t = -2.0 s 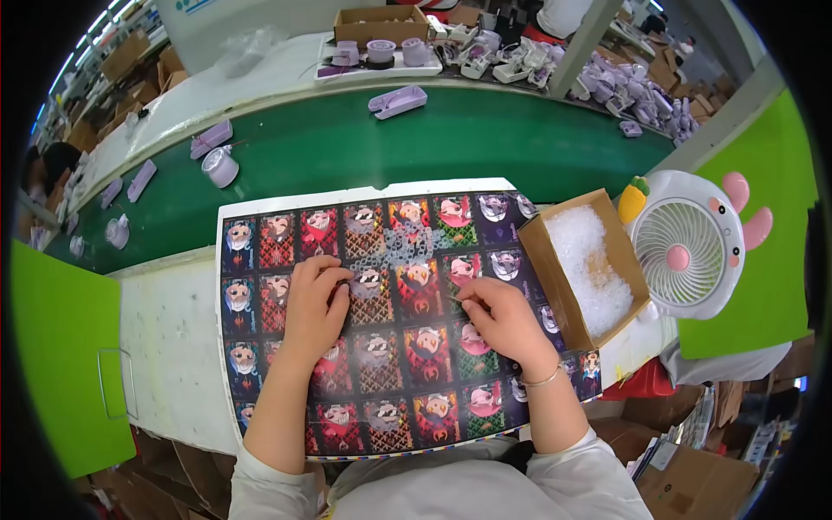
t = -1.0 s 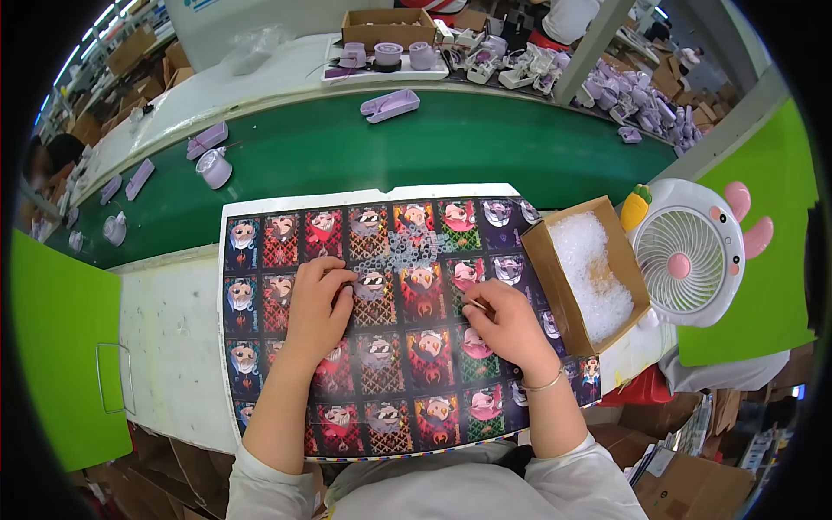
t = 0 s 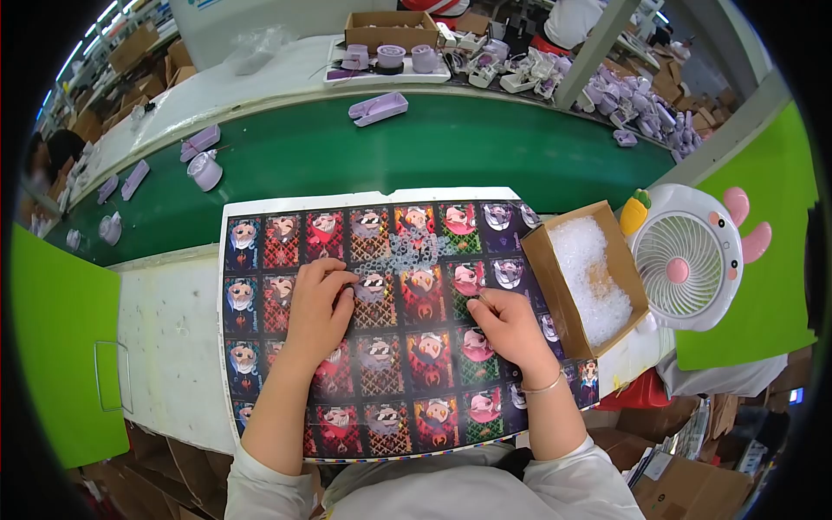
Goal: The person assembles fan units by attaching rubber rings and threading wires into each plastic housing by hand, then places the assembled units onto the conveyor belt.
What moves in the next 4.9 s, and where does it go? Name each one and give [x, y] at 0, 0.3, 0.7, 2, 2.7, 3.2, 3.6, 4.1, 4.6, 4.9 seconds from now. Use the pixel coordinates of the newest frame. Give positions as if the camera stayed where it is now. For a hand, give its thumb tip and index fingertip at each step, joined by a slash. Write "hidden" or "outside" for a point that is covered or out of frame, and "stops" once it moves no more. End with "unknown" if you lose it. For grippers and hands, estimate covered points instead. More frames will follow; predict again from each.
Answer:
thin metal tool with blue handle: [478, 299] [471, 310] [469, 314] [473, 304] [476, 310] stops
left hand: [346, 292]/[352, 279] [345, 291]/[352, 279] [346, 292]/[352, 279] [347, 292]/[352, 279] [345, 289]/[351, 279] [346, 287]/[351, 278] [346, 287]/[351, 277] [345, 379]/[370, 363] unknown
right hand: [470, 306]/[484, 321] [462, 315]/[478, 325] [463, 317]/[474, 324] [483, 300]/[478, 288] unknown

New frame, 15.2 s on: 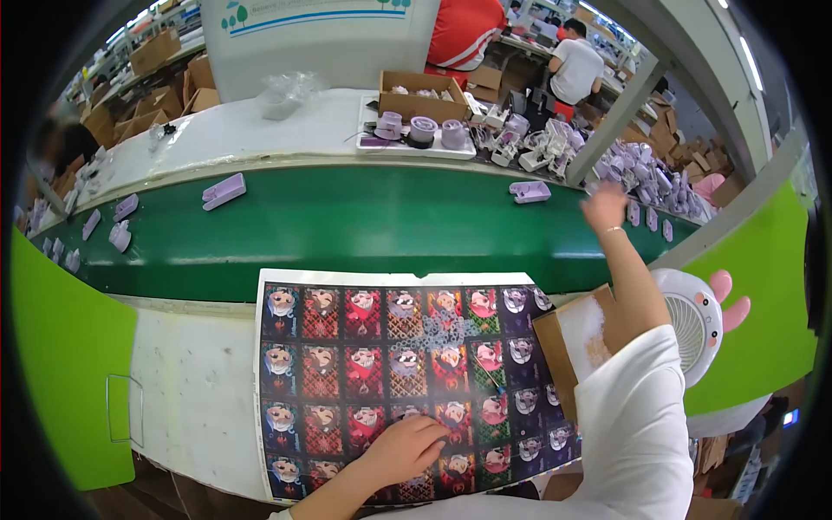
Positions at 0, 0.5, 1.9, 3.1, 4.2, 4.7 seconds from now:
round lilac fan housing with wires: [599, 192] [455, 426] hidden hidden [454, 439] [453, 443]
thin metal tool with blue handle: [491, 378] [491, 378] [491, 378] [491, 378] [491, 378] [472, 439]
left hand: [439, 446]/[448, 432] [431, 439]/[434, 408] [477, 446]/[481, 432] [474, 442]/[474, 438] [448, 439]/[460, 413] [449, 436]/[459, 414]
right hand: [588, 200]/[600, 189] [459, 449]/[470, 403] [485, 443]/[492, 435] [492, 430]/[490, 431] [483, 416]/[473, 411] [478, 442]/[480, 440]

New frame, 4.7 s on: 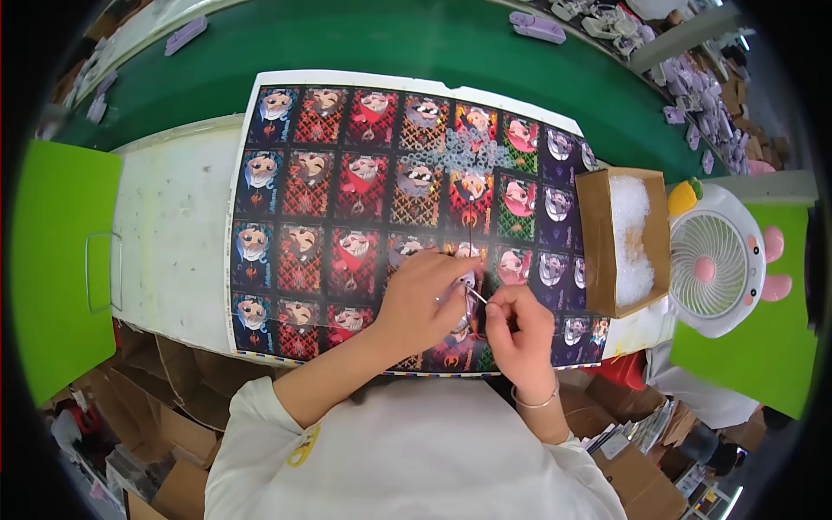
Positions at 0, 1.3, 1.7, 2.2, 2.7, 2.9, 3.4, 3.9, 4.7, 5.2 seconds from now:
round lilac fan housing with wires: [459, 299] [460, 299] [457, 304] [435, 293] hidden hidden hidden hidden [488, 315] [488, 315]
thin metal tool with blue handle: [482, 300] [480, 286] [543, 241] [552, 248] [560, 255] [563, 258] [563, 258] [563, 258] [563, 258] [556, 247]
small translucent rubber ring: hidden hidden hidden hidden [493, 207] [532, 327] [555, 313] hidden hidden hidden
left hand: [455, 288]/[474, 260] [460, 277]/[472, 258] [455, 274]/[470, 261] [401, 281]/[423, 261] [477, 330]/[499, 322] [503, 326]/[511, 314] [525, 334]/[549, 312] [505, 321]/[514, 302] [490, 295]/[507, 275] [486, 293]/[510, 274]
right hand: [490, 305]/[494, 303] [483, 300]/[483, 286] [542, 261]/[540, 256] [466, 296]/[460, 263] [497, 221]/[501, 220] [534, 326]/[541, 327] [548, 315]/[553, 318] [558, 300]/[559, 297] [507, 298]/[507, 286] [555, 255]/[560, 252]

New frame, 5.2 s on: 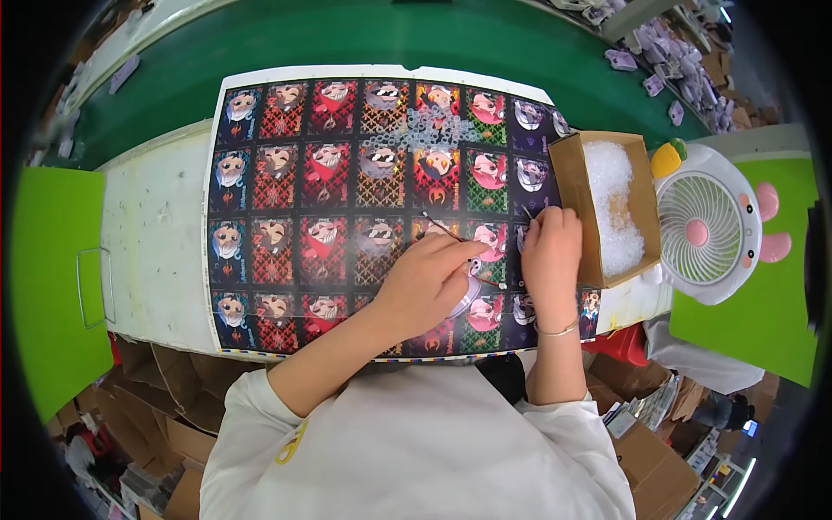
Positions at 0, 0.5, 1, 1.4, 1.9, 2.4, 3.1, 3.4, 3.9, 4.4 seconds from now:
round lilac fan housing with wires: [459, 291] [460, 292] [461, 290] [464, 291] [411, 247] [339, 137] [274, 38] stops
thin metal tool with blue handle: [533, 218] [480, 276] [486, 259] [523, 264] [550, 225] stops
left hand: [458, 270]/[482, 247] [460, 266]/[482, 246] [462, 261]/[477, 245] [465, 263]/[481, 251] [402, 233]/[420, 210] [328, 25]/[327, 21] [404, 305]/[438, 277] outside [433, 517]/outside [327, 150]/[337, 145]
right hand: [532, 227]/[537, 223] [480, 279]/[484, 280] [488, 265]/[491, 264] [530, 265]/[534, 263] [525, 292]/[542, 280] outside [463, 320]/[482, 308] [459, 315]/[480, 297] [462, 326]/[465, 299] [535, 178]/[541, 166]

